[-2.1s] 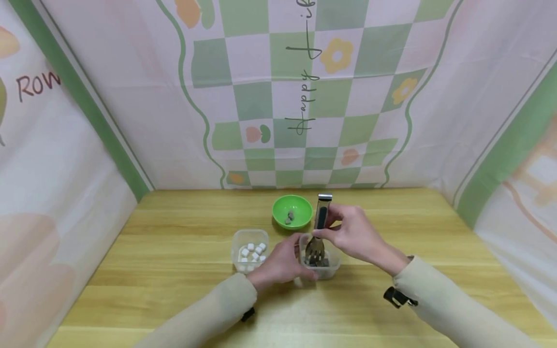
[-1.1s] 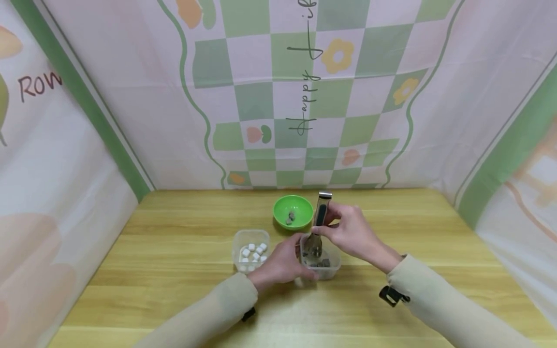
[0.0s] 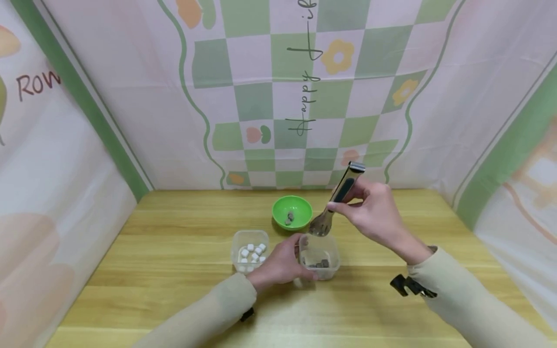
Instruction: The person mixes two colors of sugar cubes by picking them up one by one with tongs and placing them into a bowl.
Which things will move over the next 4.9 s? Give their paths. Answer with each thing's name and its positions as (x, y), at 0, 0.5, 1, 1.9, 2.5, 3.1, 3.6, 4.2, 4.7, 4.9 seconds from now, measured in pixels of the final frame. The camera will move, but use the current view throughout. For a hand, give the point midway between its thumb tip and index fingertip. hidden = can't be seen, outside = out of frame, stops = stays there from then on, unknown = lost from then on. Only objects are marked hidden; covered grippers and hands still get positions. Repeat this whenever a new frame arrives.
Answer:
metal tongs with black grip: (337, 199) (320, 183) (307, 185) (335, 198) (336, 225) (327, 231) (323, 235) (321, 230) (324, 226) (328, 218)
brown sugar cube: (316, 231) (306, 212) (297, 214) (294, 221) stops
brown sugar cube: (325, 263) (325, 263) (325, 263) (325, 263) (325, 263) (325, 263) (323, 262) (315, 257) (316, 253) (316, 247)
right hand: (342, 203) (328, 186) (314, 186) (340, 202) (343, 229) (336, 233) (331, 237) (330, 230) (332, 227) (335, 220)

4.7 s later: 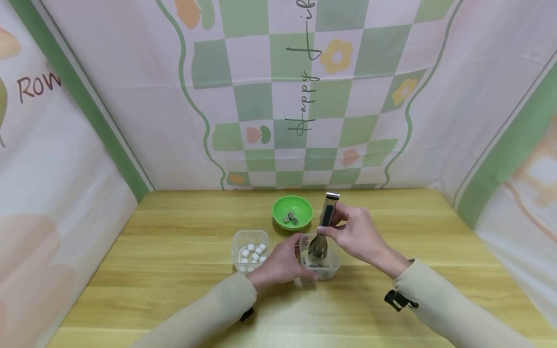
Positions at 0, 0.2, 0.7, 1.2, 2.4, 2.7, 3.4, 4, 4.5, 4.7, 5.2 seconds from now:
metal tongs with black grip: (325, 226) (328, 218) (327, 189) (313, 182) (334, 196) (330, 219) (326, 231) (327, 228) (328, 228) (331, 220) (334, 192)
brown sugar cube: (317, 253) (316, 247) (309, 220) (300, 213) (298, 221) stops
brown sugar cube: hidden hidden (320, 266) (320, 266) (320, 266) (320, 266) (321, 262) (322, 257) (322, 256) (320, 250) (317, 224)
right hand: (333, 227) (335, 220) (334, 193) (321, 183) (339, 199) (337, 223) (334, 233) (335, 231) (336, 229) (338, 222) (342, 195)

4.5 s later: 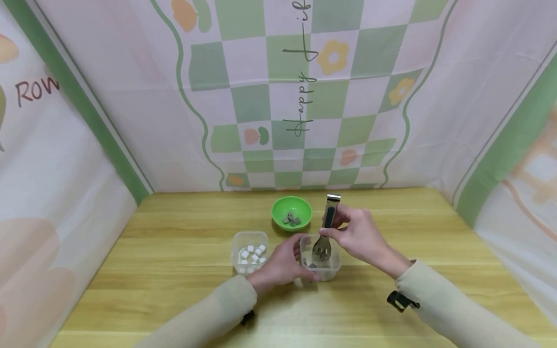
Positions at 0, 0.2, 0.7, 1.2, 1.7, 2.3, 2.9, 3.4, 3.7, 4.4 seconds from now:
metal tongs with black grip: (327, 228) (330, 220) (332, 192) (322, 181) (314, 184) (320, 185) (330, 222) (326, 232) stops
brown sugar cube: (321, 256) (319, 250) (316, 225) (306, 211) (301, 214) (294, 220) hidden hidden hidden hidden
right hand: (335, 229) (337, 222) (340, 195) (329, 183) (322, 184) (327, 188) (337, 225) (333, 234) (333, 232) (336, 230)

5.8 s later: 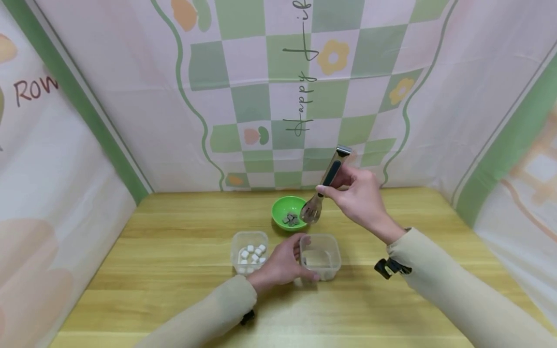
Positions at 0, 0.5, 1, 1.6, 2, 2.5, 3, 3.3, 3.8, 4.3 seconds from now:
metal tongs with black grip: (326, 185) (315, 181) (312, 182) (320, 182) (330, 191) (328, 221) (320, 227) (321, 226) (322, 226) (326, 223)
brown sugar cube: (308, 218) (302, 213) (300, 214) (294, 217) hidden hidden hidden hidden hidden hidden
brown sugar cube: (305, 261) (305, 261) (305, 261) (305, 261) (305, 261) (305, 261) (309, 260) (313, 258) (314, 257) (315, 254)
right hand: (333, 186) (323, 180) (319, 179) (327, 180) (337, 188) (333, 220) (327, 229) (328, 228) (329, 227) (333, 222)

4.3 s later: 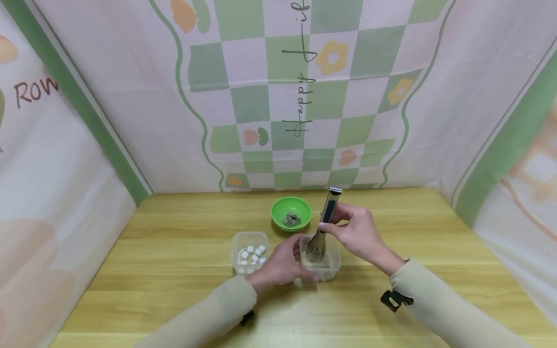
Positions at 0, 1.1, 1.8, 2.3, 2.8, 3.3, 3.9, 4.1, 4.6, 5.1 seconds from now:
metal tongs with black grip: (326, 223) (322, 176) (318, 179) (334, 194) (330, 226) (325, 230) (324, 230) (324, 229) stops
brown sugar cube: (314, 254) (301, 210) (294, 217) hidden hidden hidden hidden hidden hidden hidden
right hand: (332, 223) (331, 174) (327, 177) (340, 196) (336, 227) (332, 231) (331, 231) (330, 229) stops

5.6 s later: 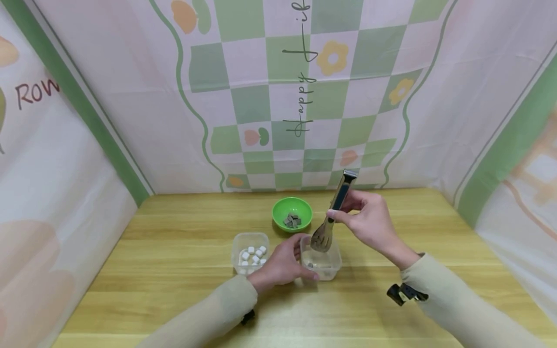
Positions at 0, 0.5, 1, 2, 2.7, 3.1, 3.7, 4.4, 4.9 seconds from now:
metal tongs with black grip: (335, 210) (330, 186) (319, 181) (320, 182) (335, 211) (326, 227) (325, 228) (324, 227) (336, 205)
brown sugar cube: (319, 246) (311, 222) (304, 213) (300, 222) stops
brown sugar cube: (311, 265) (311, 265) (311, 265) (311, 265) (311, 265) (311, 265) (315, 260) (315, 256) (315, 240)
right hand: (341, 210) (337, 185) (326, 180) (327, 181) (343, 211) (334, 226) (332, 228) (333, 227) (343, 207)

